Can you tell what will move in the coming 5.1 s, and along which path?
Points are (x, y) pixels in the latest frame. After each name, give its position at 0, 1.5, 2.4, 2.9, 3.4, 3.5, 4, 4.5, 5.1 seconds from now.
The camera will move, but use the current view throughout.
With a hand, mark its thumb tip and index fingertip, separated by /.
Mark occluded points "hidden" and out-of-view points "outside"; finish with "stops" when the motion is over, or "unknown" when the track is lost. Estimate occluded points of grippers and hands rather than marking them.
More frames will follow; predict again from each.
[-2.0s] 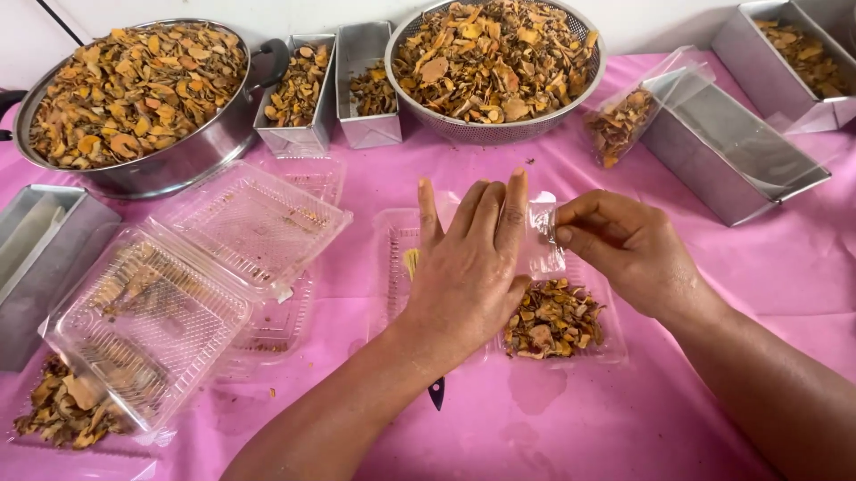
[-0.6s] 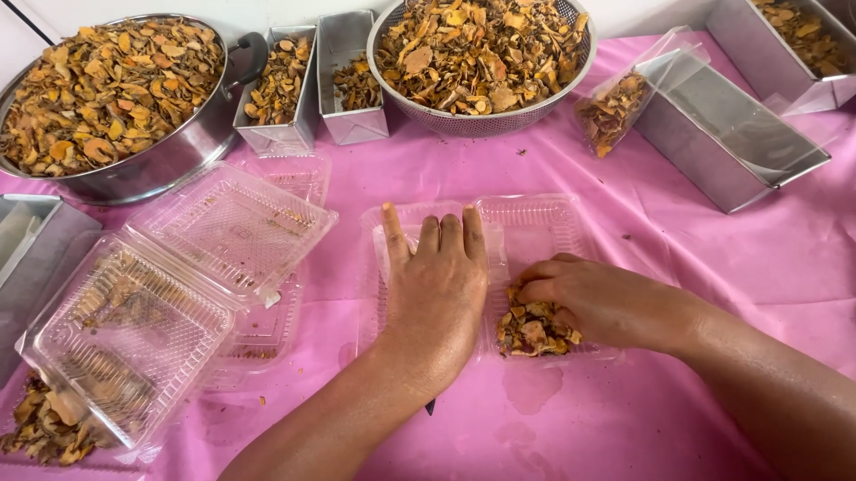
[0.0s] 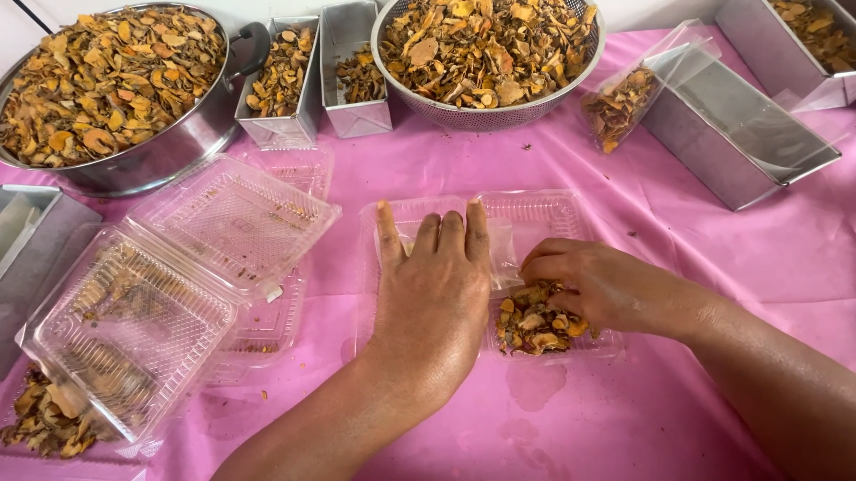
small clear zip bag: (499, 251) (536, 223) (543, 234) (505, 253) (516, 243) (518, 241) (531, 229) (554, 243) (546, 242)
small heap of dried orange-brown slices: (538, 319) (552, 320) (552, 320) (534, 325) (561, 322) stops
left hand: (448, 304)/(471, 201) (539, 273)/(507, 170) (535, 276)/(520, 156) (465, 271)/(497, 170) (499, 280)/(514, 169) (503, 271)/(516, 162) (543, 276)/(497, 146) (555, 286)/(529, 165) (548, 287)/(530, 171)
right hand: (537, 306)/(519, 293) (585, 226)/(572, 204) (586, 243)/(562, 207) (534, 313)/(507, 296) (566, 243)/(548, 230) (590, 208)/(583, 205) (577, 225)/(567, 205) (600, 222)/(583, 203) (611, 242)/(567, 226)

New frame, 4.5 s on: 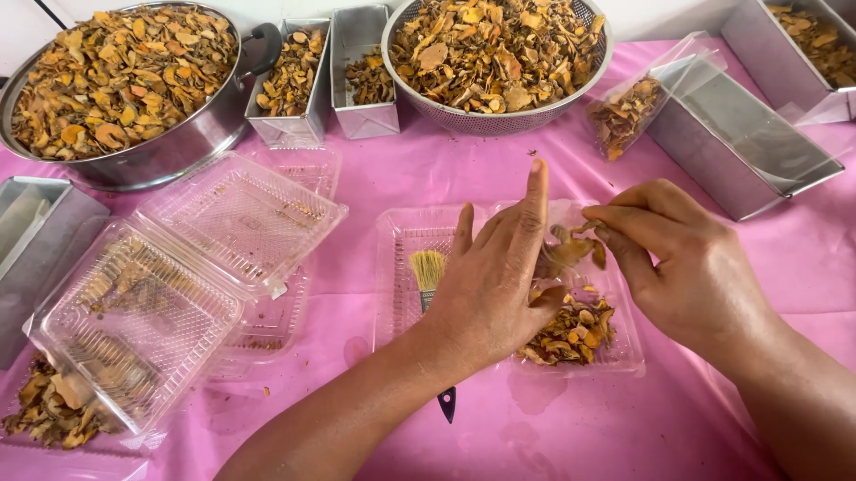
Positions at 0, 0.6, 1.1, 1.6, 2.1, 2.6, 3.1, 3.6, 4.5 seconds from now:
small clear zip bag: (559, 249) (551, 248) (555, 245) (555, 242) (562, 246) (542, 223) (506, 242) (504, 241) (525, 251)
open clear plastic clamshell tray: (508, 289) (508, 289) (508, 289) (508, 289) (508, 289) (508, 289) (471, 285) stops
small heap of dried orange-brown slices: (570, 331) (570, 331) (570, 331) (570, 331) (570, 331) (570, 331) (528, 317) (523, 317) (547, 321)
left hand: (558, 292)/(538, 171) (552, 292)/(538, 177) (571, 312)/(538, 175) (552, 296)/(546, 180) (553, 304)/(555, 190) (531, 276)/(514, 175) (491, 284)/(483, 189) (484, 282)/(479, 190) (489, 285)/(504, 213)
right hand: (605, 230)/(588, 210) (615, 250)/(572, 232) (562, 305)/(538, 280) (559, 269)/(537, 271) (545, 283)/(523, 295) (610, 215)/(586, 190) (551, 327)/(511, 294) (526, 301)/(519, 295) (538, 253)/(534, 223)

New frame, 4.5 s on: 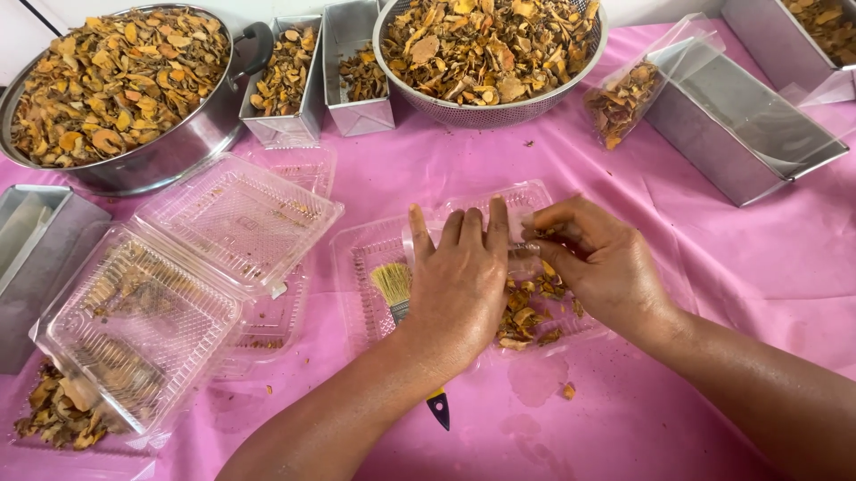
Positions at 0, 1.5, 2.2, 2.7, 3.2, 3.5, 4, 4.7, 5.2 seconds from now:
small clear zip bag: (519, 243) (532, 231) (531, 236) (546, 266) (510, 232) (492, 248) (503, 249) (524, 241) (522, 241)
small heap of dried orange-brown slices: (530, 307) (530, 307) (530, 307) (530, 307) (530, 307) (511, 311) (526, 311) stops
left hand: (484, 279)/(496, 206) (532, 275)/(510, 178) (540, 287)/(517, 172) (543, 299)/(534, 185) (490, 274)/(478, 156) (459, 269)/(472, 173) (459, 283)/(493, 175) (512, 288)/(509, 171) (523, 285)/(510, 156)
right hand: (532, 244)/(527, 214) (571, 245)/(558, 219) (550, 276)/(533, 247) (583, 282)/(547, 293) (578, 235)/(566, 210) (506, 324)/(483, 301) (533, 273)/(521, 260) (540, 239)/(524, 219) (553, 232)/(531, 218)

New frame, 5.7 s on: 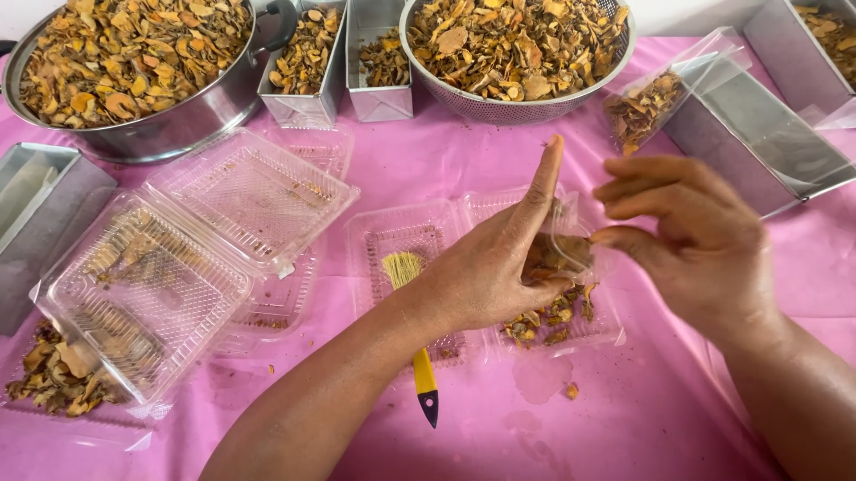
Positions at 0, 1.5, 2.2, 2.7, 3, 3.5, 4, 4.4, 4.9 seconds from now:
small clear zip bag: (559, 249) (520, 211) (545, 240) (525, 203) (508, 216) (518, 231) (540, 245) (546, 241) (563, 227)
small heap of dried orange-brown slices: (551, 314) (551, 314) (551, 314) (535, 312) (531, 324) (544, 317) stops
left hand: (569, 289)/(550, 142) (535, 256)/(486, 91) (555, 285)/(534, 134) (544, 247)/(458, 69) (515, 252)/(508, 113) (507, 262)/(527, 143) (534, 283)/(549, 151) (559, 282)/(539, 137) (529, 240)/(536, 161)
right hand: (592, 237)/(604, 217) (572, 407)/(566, 419) (614, 232)/(588, 216) (569, 307)/(539, 279) (560, 320)/(513, 281) (558, 275)/(549, 271) (572, 236)/(561, 218) (561, 298)/(554, 246) (610, 249)/(582, 237)

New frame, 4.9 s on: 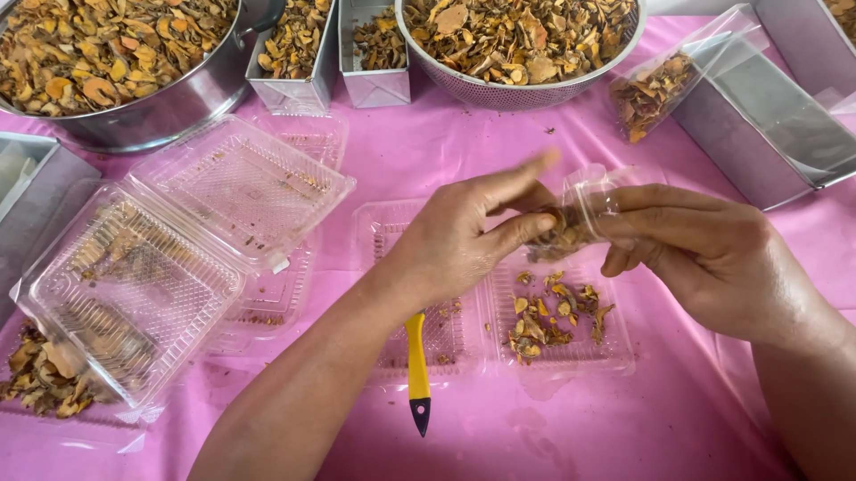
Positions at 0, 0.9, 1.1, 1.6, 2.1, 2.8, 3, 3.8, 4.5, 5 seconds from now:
small clear zip bag: (575, 220) (541, 186) (538, 180) (535, 184) (534, 179) (539, 181) (543, 188) (543, 196) (539, 212) (553, 208)
small heap of dried orange-brown slices: (555, 317) (555, 317) (555, 317) (555, 317) (552, 326) (532, 337) (529, 335) (554, 324) stops
left hand: (538, 234)/(547, 150) (511, 182)/(513, 165) (509, 171)/(513, 154) (508, 170)/(513, 150) (503, 168)/(511, 145) (507, 170)/(512, 139) (512, 176)/(521, 152) (518, 185)/(527, 162) (524, 187)/(535, 176) (527, 185)/(534, 170)
right hand: (624, 244)/(595, 231) (669, 167)/(675, 166) (581, 231)/(566, 233) (590, 256)/(549, 247) (600, 290)/(545, 292) (533, 353)/(509, 327) (579, 315)/(521, 317) (586, 294)/(560, 297) (592, 185)/(574, 169) (643, 147)/(613, 153)

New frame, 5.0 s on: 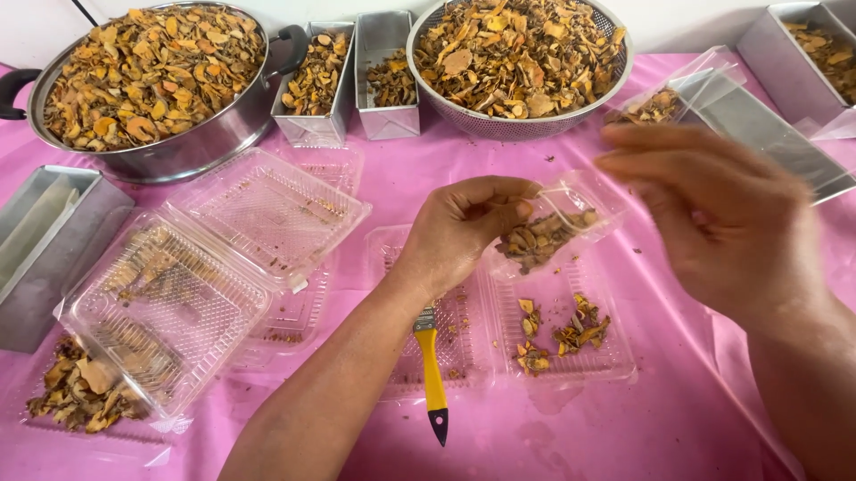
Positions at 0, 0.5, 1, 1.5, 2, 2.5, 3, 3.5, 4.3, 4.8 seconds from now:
small clear zip bag: (554, 227) (528, 194) (527, 191) (536, 209) (537, 222) (537, 214) (525, 202) (526, 196) (535, 215) (537, 224)
left hand: (529, 206)/(535, 193) (480, 173)/(479, 146) (483, 175)/(485, 145) (511, 191)/(517, 180) (519, 200)/(527, 188) (506, 197)/(509, 173) (495, 177)/(492, 155) (493, 177)/(492, 154) (507, 193)/(510, 175) (511, 202)/(515, 182)
right hand: (629, 172)/(603, 177) (601, 340)/(560, 301) (580, 341)/(587, 346) (641, 207)/(637, 192) (575, 202)/(552, 178) (596, 164)/(567, 141) (581, 260)/(575, 264) (560, 275)/(565, 279) (608, 149)/(571, 146) (623, 142)/(595, 133)

